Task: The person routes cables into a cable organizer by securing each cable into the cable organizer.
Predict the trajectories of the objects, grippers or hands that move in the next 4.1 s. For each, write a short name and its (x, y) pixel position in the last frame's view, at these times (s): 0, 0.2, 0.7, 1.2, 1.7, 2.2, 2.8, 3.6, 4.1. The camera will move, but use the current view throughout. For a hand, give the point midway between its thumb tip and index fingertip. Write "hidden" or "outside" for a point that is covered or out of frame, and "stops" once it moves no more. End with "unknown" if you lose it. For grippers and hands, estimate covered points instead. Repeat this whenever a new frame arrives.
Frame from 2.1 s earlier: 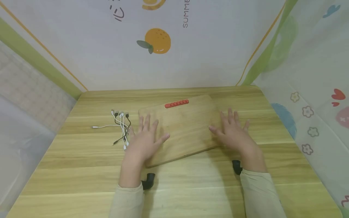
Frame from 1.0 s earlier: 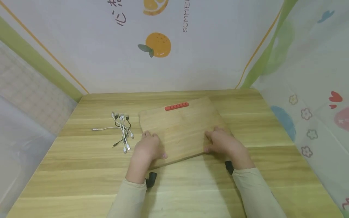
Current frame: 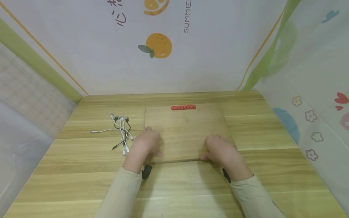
left hand: (156, 149) (155, 149) (155, 149) (154, 145) (150, 138) (123, 133) (112, 125) (124, 122) (123, 123)
right hand: (202, 155) (202, 156) (202, 156) (203, 155) (184, 147) (150, 144) (124, 150) (109, 159) (112, 160)

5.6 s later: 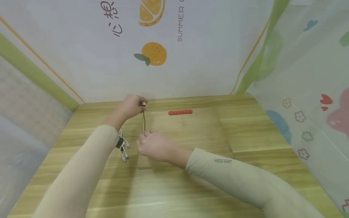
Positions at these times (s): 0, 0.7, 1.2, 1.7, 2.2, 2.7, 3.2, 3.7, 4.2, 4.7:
short black cable: (145, 121) (164, 117) (171, 118) (175, 120) stops
left hand: (144, 106) (161, 101) (168, 105) (172, 108) (172, 108) (170, 107) (171, 109) (170, 110) (171, 109) (164, 110)
right hand: (141, 143) (161, 137) (168, 137) (174, 137) (173, 137) (173, 136) (172, 138) (173, 139) (175, 143) (171, 142)

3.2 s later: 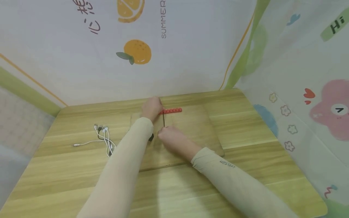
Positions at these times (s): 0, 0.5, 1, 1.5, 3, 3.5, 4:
left hand: (159, 108) (158, 110) (159, 109) (151, 110) (102, 126) (103, 133) (107, 130)
right hand: (161, 139) (162, 139) (164, 144) (160, 143) (111, 166) (112, 172) (113, 169)

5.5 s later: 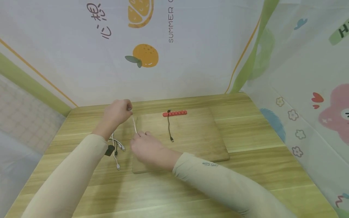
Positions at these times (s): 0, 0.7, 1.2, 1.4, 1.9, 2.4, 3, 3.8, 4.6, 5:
short white cable: (135, 124) (152, 118) (163, 119) (167, 118) (171, 118) (173, 120) (173, 121) stops
left hand: (129, 111) (145, 105) (159, 105) (163, 105) (167, 106) stops
right hand: (134, 149) (150, 141) (159, 138) (163, 137) (169, 137) (171, 137) (172, 139) stops

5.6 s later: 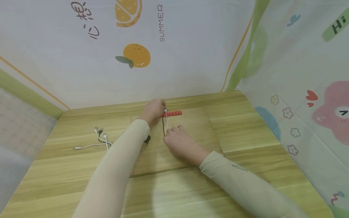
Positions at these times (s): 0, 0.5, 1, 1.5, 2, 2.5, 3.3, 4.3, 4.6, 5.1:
left hand: (161, 107) (152, 104) (134, 103) (120, 106) (104, 116) (99, 131) (100, 139) stops
right hand: (167, 143) (163, 143) (152, 143) (141, 148) (128, 157) (113, 173) (110, 186) (105, 190) stops

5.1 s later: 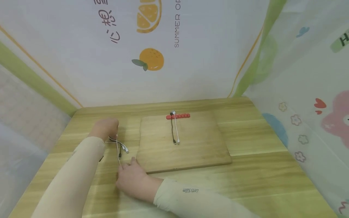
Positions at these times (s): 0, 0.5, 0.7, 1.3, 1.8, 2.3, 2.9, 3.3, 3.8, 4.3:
short white cable: (118, 151) (118, 151) (117, 152) (117, 150) (118, 144) (147, 125) (169, 120) (176, 121) (179, 123) (179, 125)
left hand: (112, 136) (111, 136) (111, 137) (111, 137) (114, 129) (139, 109) (163, 104) (170, 108) (174, 110) (174, 112)
right hand: (118, 187) (119, 187) (118, 189) (117, 182) (119, 174) (148, 150) (169, 144) (175, 140) (177, 142) (177, 142)

